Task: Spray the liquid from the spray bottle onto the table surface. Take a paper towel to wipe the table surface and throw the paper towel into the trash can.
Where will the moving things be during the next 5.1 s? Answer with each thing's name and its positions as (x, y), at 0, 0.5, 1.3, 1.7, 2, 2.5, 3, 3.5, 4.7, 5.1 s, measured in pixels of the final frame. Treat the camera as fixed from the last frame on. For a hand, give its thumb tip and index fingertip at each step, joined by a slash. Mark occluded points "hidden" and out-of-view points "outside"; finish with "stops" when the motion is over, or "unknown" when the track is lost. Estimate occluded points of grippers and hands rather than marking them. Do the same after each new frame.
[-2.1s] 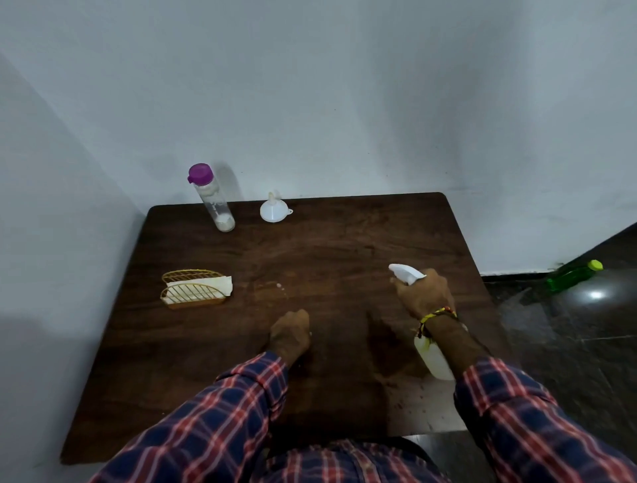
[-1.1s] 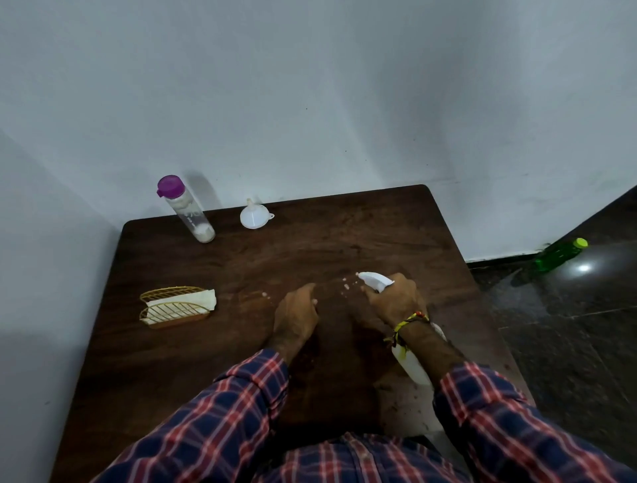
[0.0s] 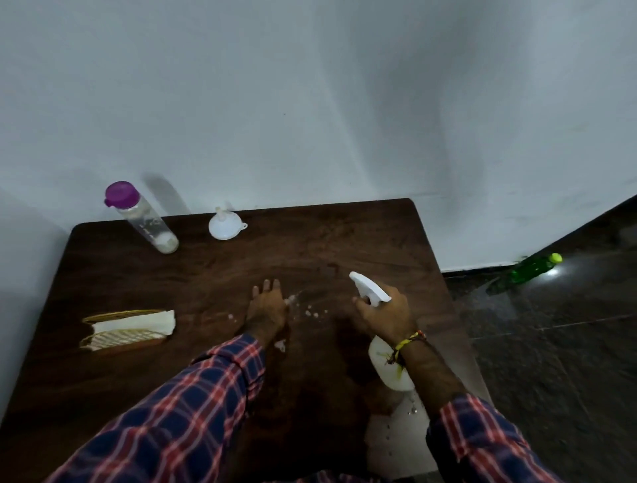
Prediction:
white spray bottle: (383, 351) (359, 245) (339, 210) (342, 205) stops
white paper towel: (133, 326) (133, 326) (133, 326) (133, 326) (133, 326) (133, 326) (133, 326) (133, 326) (111, 327) (130, 323)
left hand: (289, 298)/(275, 280) (278, 294)/(276, 275) (268, 306)/(275, 274) (269, 304)/(275, 273) (270, 304)/(275, 273) (283, 305)/(278, 274) (203, 355)/(191, 332) (166, 401)/(119, 365) (160, 404)/(117, 366) (148, 392)/(121, 368)
right hand: (353, 299)/(363, 296) (348, 222)/(350, 211) (335, 198)/(347, 188) (347, 200)/(348, 188) (347, 195)/(343, 181) (362, 258)/(367, 240) (310, 308)/(309, 300) (179, 310)/(178, 307) (134, 302)/(135, 300) (136, 282)/(134, 274)

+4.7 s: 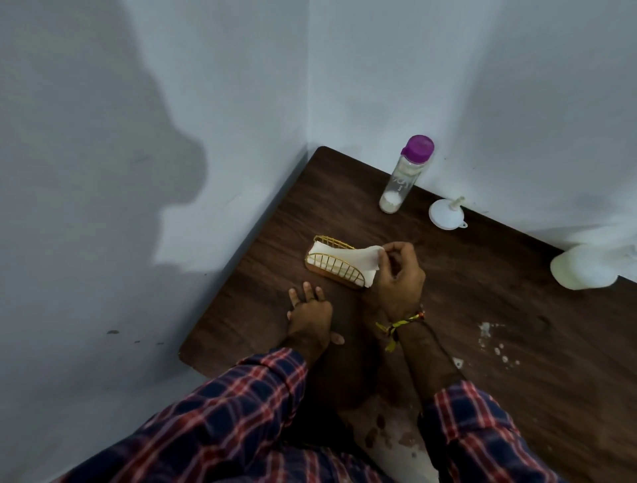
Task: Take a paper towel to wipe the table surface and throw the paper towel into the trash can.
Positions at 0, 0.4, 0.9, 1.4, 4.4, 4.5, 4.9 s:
white paper towel: (349, 259) (398, 277) (477, 359) (508, 384) hidden (451, 372) (482, 443)
left hand: (341, 342)/(315, 286) (340, 327)/(321, 290) (460, 334)/(452, 339) (498, 360)/(499, 346) unknown
right hand: (383, 251)/(385, 250) (431, 247)/(435, 239) (527, 335)/(521, 324) (546, 392)/(552, 390) unknown

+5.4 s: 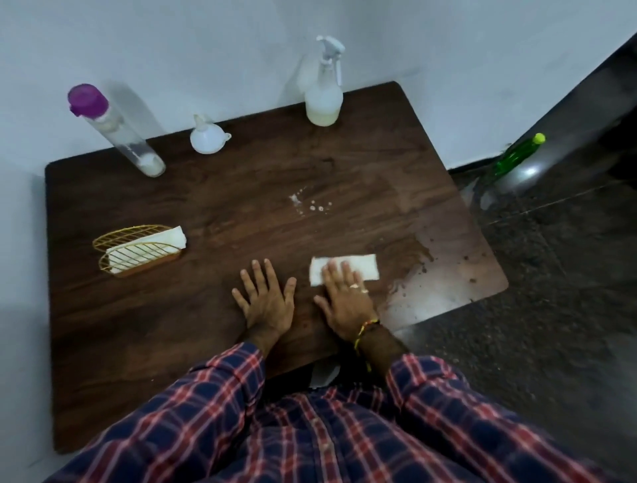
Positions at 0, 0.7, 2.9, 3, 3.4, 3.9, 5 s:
white paper towel: (344, 268) (368, 219) hidden (297, 217) (331, 223) (327, 232) (334, 244)
left hand: (290, 280)/(265, 263) (282, 257)/(267, 237) (263, 225)/(247, 218) (264, 225)/(248, 220) (270, 235)/(249, 221) (282, 248)/(256, 223) (287, 258)/(273, 232)
right hand: (317, 297)/(328, 274) (343, 244)/(352, 232) unknown

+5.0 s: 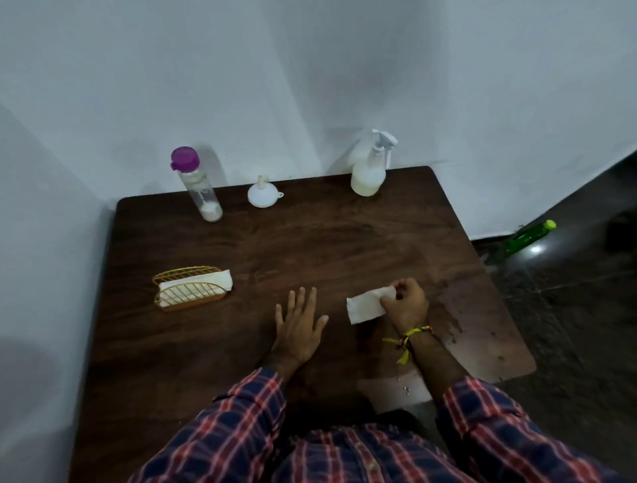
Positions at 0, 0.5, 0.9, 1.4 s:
white paper towel: (370, 305) (498, 277) (553, 276) (482, 249)
left hand: (325, 313)/(312, 286) (436, 287)/(428, 266) (481, 251)/(465, 237) (476, 256)/(463, 236)
right hand: (385, 298)/(390, 290) (502, 274)/(515, 266) (552, 273)/(558, 267) (488, 249)/(487, 247)

